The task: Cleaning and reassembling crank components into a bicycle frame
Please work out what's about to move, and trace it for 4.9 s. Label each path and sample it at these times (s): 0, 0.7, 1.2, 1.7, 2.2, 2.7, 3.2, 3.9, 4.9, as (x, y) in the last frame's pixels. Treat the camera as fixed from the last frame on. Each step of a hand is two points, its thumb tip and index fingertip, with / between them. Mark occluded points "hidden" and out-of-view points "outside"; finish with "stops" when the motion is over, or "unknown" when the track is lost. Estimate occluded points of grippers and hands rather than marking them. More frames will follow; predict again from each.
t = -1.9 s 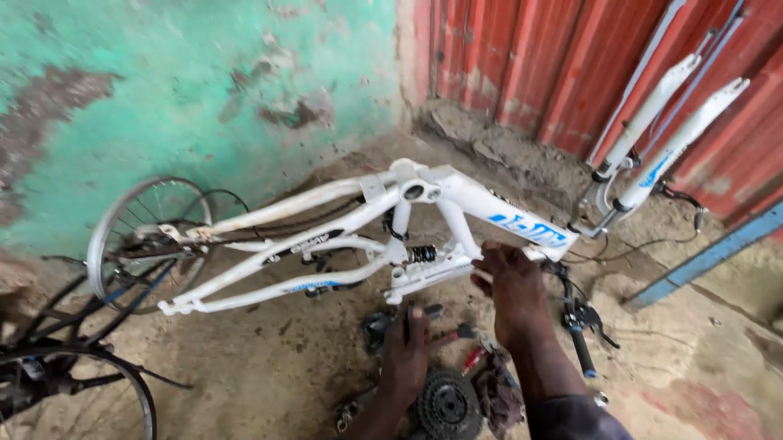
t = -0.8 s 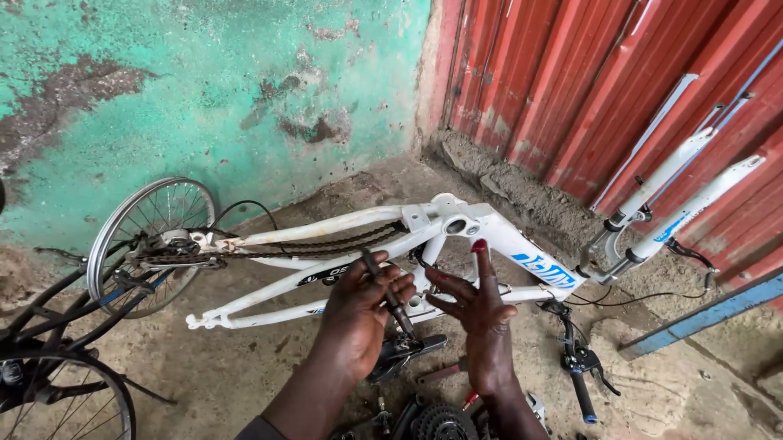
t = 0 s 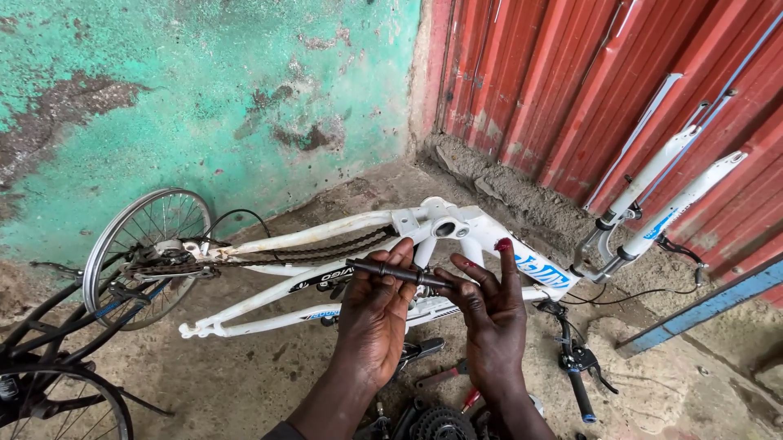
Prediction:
black metal crank spindle: (401, 274) (410, 275) (406, 293) (407, 303) (419, 299) (424, 268) (431, 274) stops
left hand: (396, 280)/(386, 261) (412, 287)/(403, 253) (408, 291)/(419, 279) (336, 237)/(395, 258) (403, 297)/(414, 294) (422, 294)/(432, 288) (430, 299)/(434, 283) (422, 297)/(430, 287) (420, 301)/(432, 288)
right hand: (466, 289)/(505, 241) (510, 284)/(523, 239) (502, 277)/(517, 248) (472, 291)/(502, 251) (551, 287)/(508, 249) (512, 318)/(505, 241) (524, 316)/(496, 247) (520, 307)/(491, 246) (493, 309)/(497, 249)

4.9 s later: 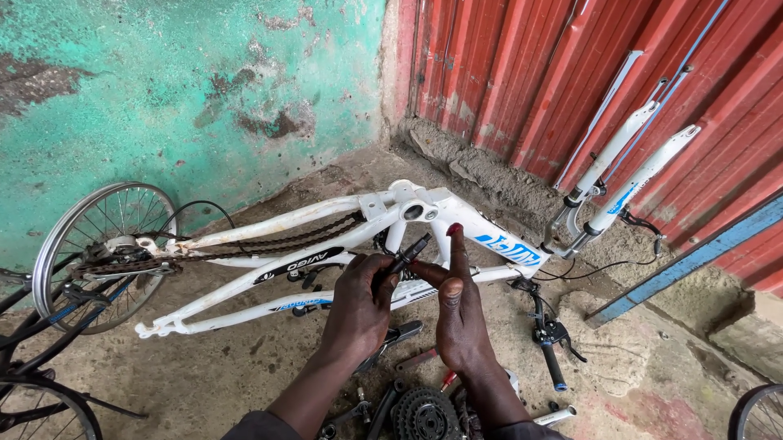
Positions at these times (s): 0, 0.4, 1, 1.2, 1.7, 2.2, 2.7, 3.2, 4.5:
left hand: (387, 284)/(399, 270) (386, 286)/(400, 270) (397, 277)/(399, 271) (401, 276)/(408, 271) (398, 276)/(411, 273) (398, 279)/(414, 274) (389, 263)/(402, 256) (398, 268)/(399, 269) (392, 266)/(413, 265)
right hand: (452, 286)/(460, 228) (443, 290)/(459, 227) (446, 293)/(468, 226) (446, 293)/(465, 224) (442, 292)/(460, 223) (407, 312)/(449, 228) (464, 274)/(430, 230) (516, 264)/(426, 258) (514, 267)/(429, 247)

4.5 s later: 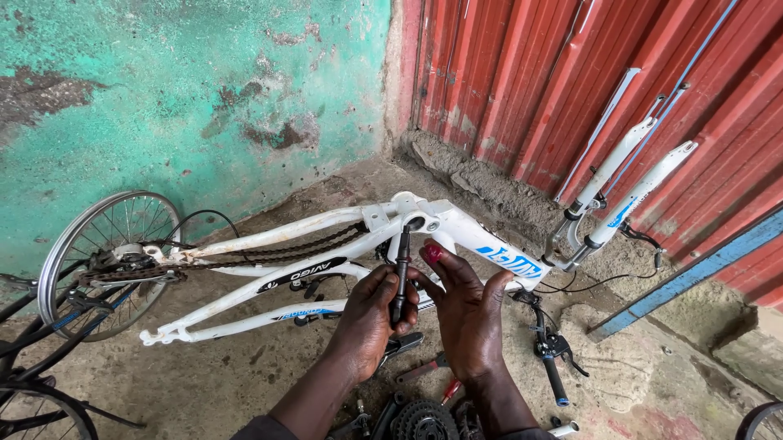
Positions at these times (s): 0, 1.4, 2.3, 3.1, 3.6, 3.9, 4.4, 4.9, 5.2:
black metal crank spindle: (400, 274) (400, 270) (394, 266) (395, 262) (396, 261) (397, 261) (395, 254) (362, 365) hidden
left hand: (396, 276)/(417, 275) (396, 276)/(413, 270) (388, 273)/(403, 264) (401, 279)/(400, 265) (396, 281)/(400, 265) (399, 280)/(400, 263) (390, 267)/(391, 255) (363, 378)/(363, 382) outside
right hand: (516, 279)/(433, 258) (465, 290)/(411, 251) (457, 295)/(396, 263) (449, 291)/(409, 255) (437, 296)/(394, 265) (437, 295)/(406, 256) (461, 283)/(428, 243) (535, 273)/(480, 269) (523, 278)/(474, 274)

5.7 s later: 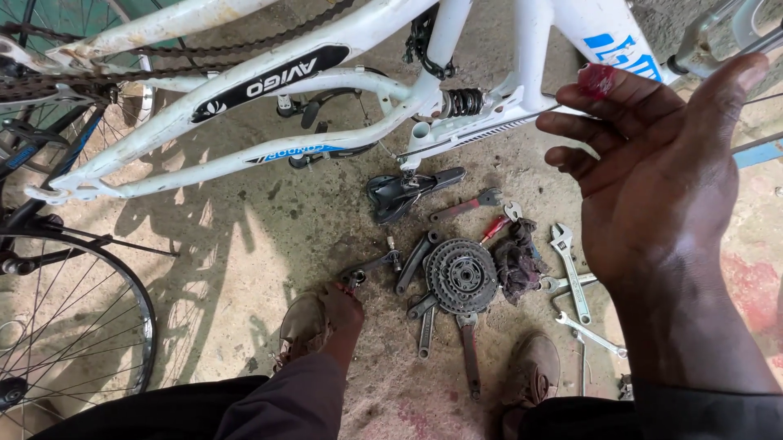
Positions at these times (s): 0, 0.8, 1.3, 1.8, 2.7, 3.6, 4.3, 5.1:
black metal crank spindle: hidden hidden hidden (357, 148) (368, 157) (404, 142) (390, 153) (434, 145)
caged ball bearing ring: (348, 288) (354, 282) (362, 295) hidden (403, 137) (340, 240) (328, 213) (473, 159)
left hand: (329, 284)/(334, 287) (342, 275)/(344, 275) (366, 288)/(358, 278) (386, 171)/(364, 106) (394, 157)/(409, 38) (348, 142)/(340, 72) (339, 146)/(341, 70) (385, 172)/(387, 151)
right hand: (773, 90)/(599, 89) outside/(604, 92) outside/(605, 52) (604, 25)/(501, 19) (424, 139)/outside (383, 195)/(437, 14) (390, 190)/(425, 31) (509, 86)/outside

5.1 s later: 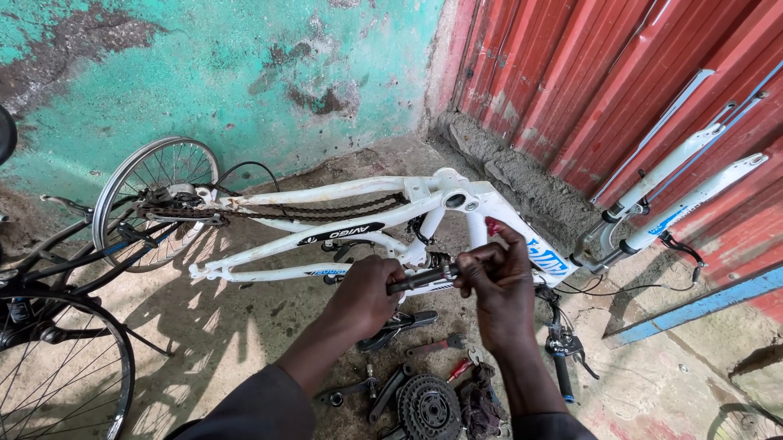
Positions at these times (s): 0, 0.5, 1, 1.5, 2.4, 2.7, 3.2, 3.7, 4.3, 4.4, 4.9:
black metal crank spindle: (428, 277) (429, 287) (408, 245) (415, 239) (420, 238) (422, 238) (416, 232) (415, 234) (421, 239) stops
caged ball bearing ring: (448, 273) (447, 276) (419, 230) (419, 227) (425, 224) (426, 224) (421, 220) (421, 222) stops
left hand: (396, 292)/(399, 281) (418, 270)/(425, 298) (395, 238)/(424, 262) (409, 245)/(422, 251) (416, 250)/(422, 252) (417, 247)/(430, 247) (413, 244)/(419, 243) (416, 248)/(415, 241) (415, 246)/(430, 252) stops
right hand: (463, 253)/(488, 223) (465, 253)/(486, 225) (490, 246)/(485, 226) (458, 252)/(444, 239) (502, 242)/(446, 220) (508, 246)/(438, 220) (442, 256)/(435, 225) (430, 267)/(433, 238) (534, 246)/(444, 219) (530, 248)/(441, 219) (502, 253)/(438, 218)

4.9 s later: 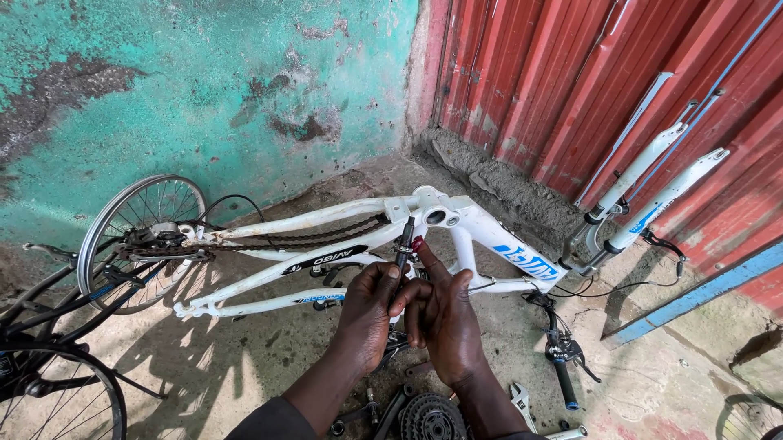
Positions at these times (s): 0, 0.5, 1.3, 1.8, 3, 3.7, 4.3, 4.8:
left hand: (393, 266)/(406, 275) (398, 270)/(397, 275) (390, 261)/(409, 265) (388, 263)/(397, 262) (390, 259)/(404, 257) (397, 267)/(396, 268) stops
right hand: (474, 271)/(415, 240) (425, 286)/(415, 250) (461, 262)/(453, 238) (463, 262)/(459, 231) (440, 291)/(410, 238) (412, 300)/(408, 245) (413, 300)/(411, 247) (461, 285)/(414, 246)

